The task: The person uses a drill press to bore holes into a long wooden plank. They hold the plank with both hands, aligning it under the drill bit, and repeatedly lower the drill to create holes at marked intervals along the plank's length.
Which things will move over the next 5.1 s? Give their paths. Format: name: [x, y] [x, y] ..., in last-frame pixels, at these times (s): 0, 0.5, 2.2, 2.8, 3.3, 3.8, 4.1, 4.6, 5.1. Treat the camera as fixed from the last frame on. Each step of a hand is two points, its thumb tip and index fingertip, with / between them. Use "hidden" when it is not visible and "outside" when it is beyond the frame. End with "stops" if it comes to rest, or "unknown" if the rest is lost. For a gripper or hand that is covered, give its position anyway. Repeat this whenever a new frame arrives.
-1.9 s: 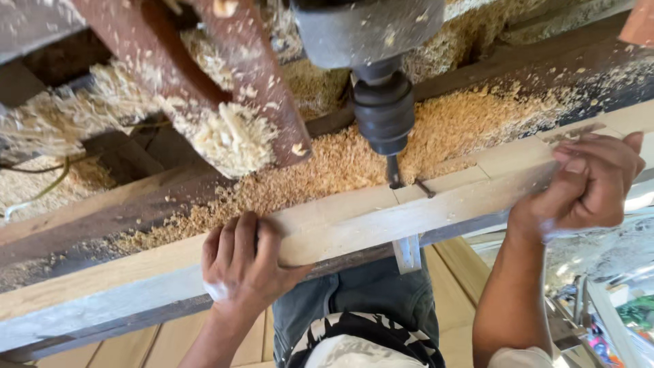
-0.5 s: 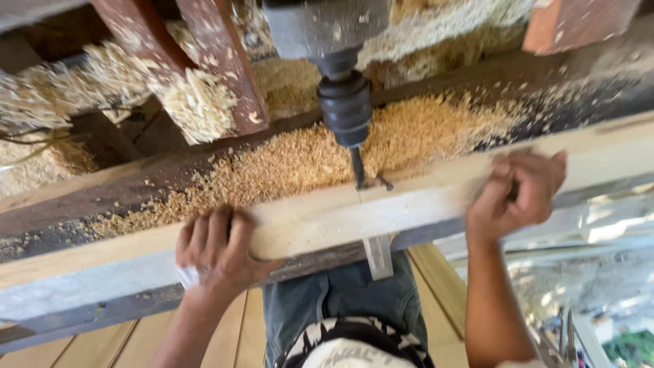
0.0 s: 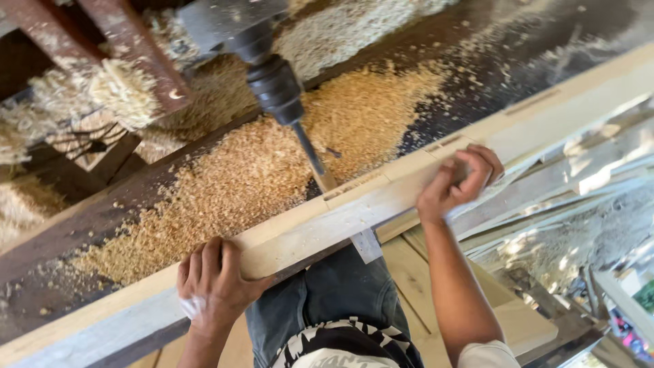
long pale wooden plank: [332, 220] [370, 203] [373, 196] [443, 218] [435, 197] [395, 184] [382, 188] [367, 193] [357, 193]
left hand: [272, 267]/[230, 247] [272, 263]/[227, 243] outside [426, 263]/[420, 232] [185, 291]/[203, 282] [187, 274]/[206, 277] [179, 268]/[177, 261] [297, 249]/[233, 234] [304, 240]/[240, 222]
right hand: [453, 162]/[457, 157] [462, 191]/[475, 191] [394, 174]/[355, 180] [520, 176]/[470, 164] [643, 109]/[579, 93] [481, 177]/[513, 130] [442, 179]/[465, 128] [437, 188]/[467, 135] [447, 176]/[468, 121]

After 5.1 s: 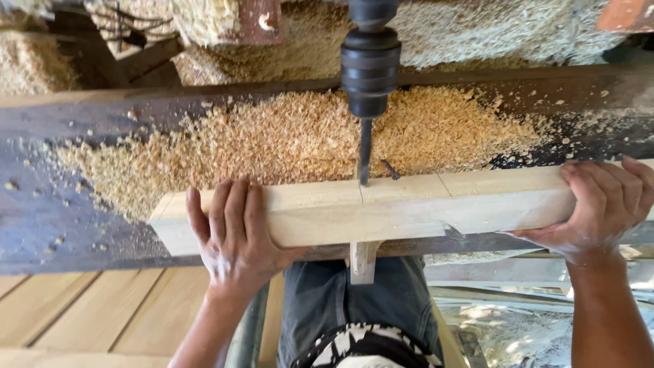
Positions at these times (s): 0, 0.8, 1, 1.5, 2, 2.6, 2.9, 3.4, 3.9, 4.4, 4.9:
long pale wooden plank: [404, 208] [398, 210] [397, 211] [399, 214] [398, 212] [409, 208] [408, 207] [408, 203] [400, 193] [399, 221] [399, 211]
left hand: [320, 237]/[254, 185] [338, 237]/[272, 191] [329, 227]/[271, 188] [327, 228]/[271, 194] [323, 221]/[270, 192] [321, 216]/[273, 190] [319, 217]/[271, 190] [314, 209]/[270, 184] [316, 200]/[267, 168] [326, 232]/[269, 201] [325, 231]/[268, 193]
right hand: [510, 231]/[565, 179] [477, 233]/[538, 183] [478, 234]/[539, 185] [489, 235]/[542, 187] [489, 229]/[539, 184] [497, 230]/[544, 188] [492, 224]/[540, 185] [506, 220]/[547, 182] [492, 215]/[556, 167] [470, 236]/[529, 188] [450, 237]/[508, 185]

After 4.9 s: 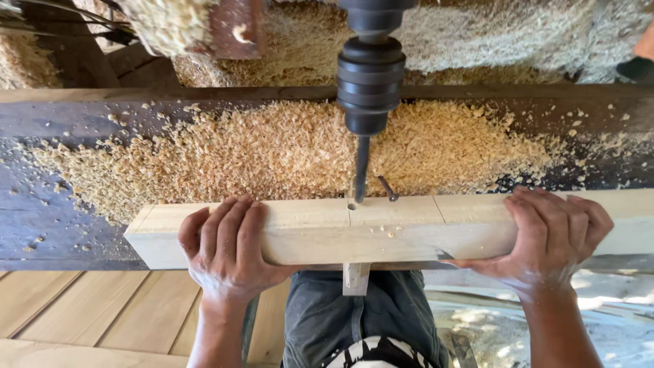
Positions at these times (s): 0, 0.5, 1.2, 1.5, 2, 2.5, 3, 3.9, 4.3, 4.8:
long pale wooden plank: [393, 230] [402, 229] [415, 206] [411, 236] [393, 231] [394, 225] [395, 224] [396, 215] [386, 215] [370, 239]
left hand: [317, 248]/[259, 207] [320, 247]/[259, 204] [319, 226]/[262, 183] [318, 253]/[260, 212] [306, 249]/[254, 208] [305, 242]/[251, 205] [303, 242]/[251, 202] [304, 230]/[251, 194] [295, 221]/[253, 193] [300, 246]/[247, 215]
right hand: [447, 258]/[510, 206] [451, 257]/[516, 203] [463, 244]/[536, 191] [450, 263]/[510, 211] [448, 259]/[509, 209] [443, 254]/[507, 203] [452, 255]/[509, 200] [454, 245]/[516, 194] [455, 250]/[520, 197] [440, 267]/[502, 209]

